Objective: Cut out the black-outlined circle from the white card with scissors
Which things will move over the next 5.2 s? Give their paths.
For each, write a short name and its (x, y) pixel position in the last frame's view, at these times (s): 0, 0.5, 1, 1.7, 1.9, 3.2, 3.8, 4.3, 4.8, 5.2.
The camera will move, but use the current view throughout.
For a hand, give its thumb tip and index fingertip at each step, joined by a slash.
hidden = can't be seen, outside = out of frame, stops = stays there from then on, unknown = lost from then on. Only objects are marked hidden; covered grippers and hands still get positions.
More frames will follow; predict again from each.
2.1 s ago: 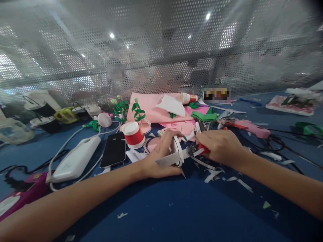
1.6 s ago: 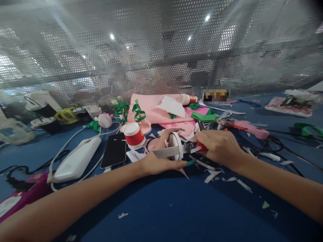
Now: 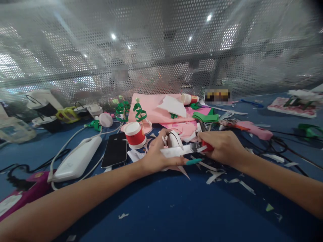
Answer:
round white card piece with black outline: (175, 142) (175, 144) (174, 144) (175, 146) (177, 149) (176, 143) (175, 143) (174, 144) stops
left hand: (188, 162)/(176, 137) (191, 167)/(177, 141) (188, 164)/(175, 140) (187, 164)/(174, 139) (190, 168)/(177, 141) (187, 165)/(179, 130) (188, 161)/(178, 135) (186, 161)/(177, 134) (186, 162)/(178, 138) (186, 162)/(178, 136)

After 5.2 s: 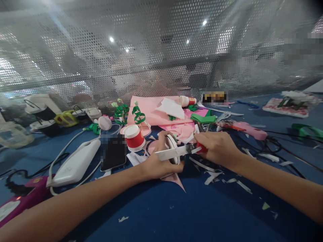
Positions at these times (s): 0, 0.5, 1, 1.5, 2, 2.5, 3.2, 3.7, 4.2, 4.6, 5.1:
round white card piece with black outline: (173, 148) (176, 150) (175, 149) (177, 152) (176, 150) (172, 143) (177, 148) (181, 153) (174, 142) (175, 144) (175, 147)
red-handled utility knife: (193, 148) (195, 154) (193, 150) (194, 151) (198, 142) (193, 147) (190, 148) (192, 147) (195, 147) (194, 147) (195, 150)
left hand: (185, 163)/(176, 138) (181, 168)/(180, 144) (178, 165)/(177, 139) (181, 166)/(181, 144) (188, 164)/(177, 137) (186, 158)/(177, 135) (190, 166)/(183, 140) (189, 167)/(185, 139) (186, 162)/(178, 133) (187, 164)/(180, 132) (185, 166)/(179, 137)

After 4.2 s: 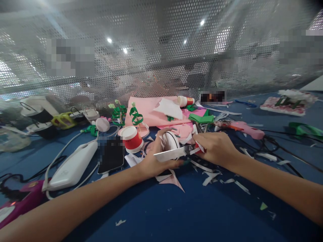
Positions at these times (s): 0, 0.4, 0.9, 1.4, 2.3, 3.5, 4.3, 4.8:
round white card piece with black outline: (171, 143) (172, 146) (172, 149) (174, 151) (173, 148) (173, 141) (171, 145) (171, 146)
red-handled utility knife: (192, 149) (191, 148) (192, 152) (192, 149) (197, 140) (194, 148) stops
left hand: (183, 164)/(175, 134) (184, 166)/(177, 133) (182, 168)/(175, 139) (183, 168)/(181, 141) (180, 161)/(174, 138) (184, 161)/(171, 127) (184, 164)/(176, 136) (183, 164)/(176, 140)

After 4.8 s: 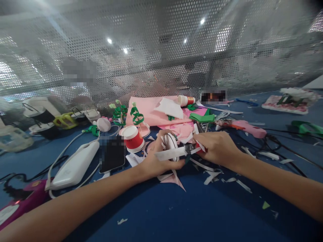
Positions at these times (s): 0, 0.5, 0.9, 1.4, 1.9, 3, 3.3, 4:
red-handled utility knife: (192, 148) (188, 147) (191, 151) (192, 148) (189, 146) (196, 140) (195, 144) (193, 147)

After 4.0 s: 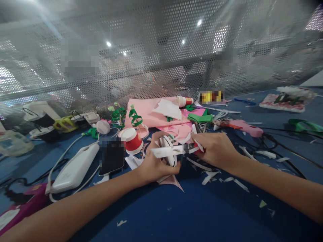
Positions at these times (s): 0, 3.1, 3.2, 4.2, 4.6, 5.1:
red-handled utility knife: (190, 147) (200, 159) (201, 160) (202, 164) (201, 159) (202, 162)
right hand: (194, 145)/(192, 143) (188, 149)/(182, 130) (189, 150)/(182, 130) (189, 157)/(176, 134) (190, 153)/(180, 131) (189, 154)/(179, 133)

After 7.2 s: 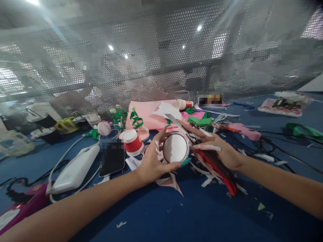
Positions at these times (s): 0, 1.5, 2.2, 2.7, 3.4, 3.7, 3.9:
round white card piece with black outline: (176, 149) (173, 150) (174, 148) (176, 154) (174, 150) (171, 147) (169, 146)
red-handled utility knife: hidden (203, 162) (203, 162) (202, 166) (203, 168) (202, 158) (203, 152)
left hand: (180, 165)/(166, 128) (178, 164)/(183, 146) (178, 164)/(180, 141) (181, 169)/(185, 156) (179, 167)/(185, 152) unknown

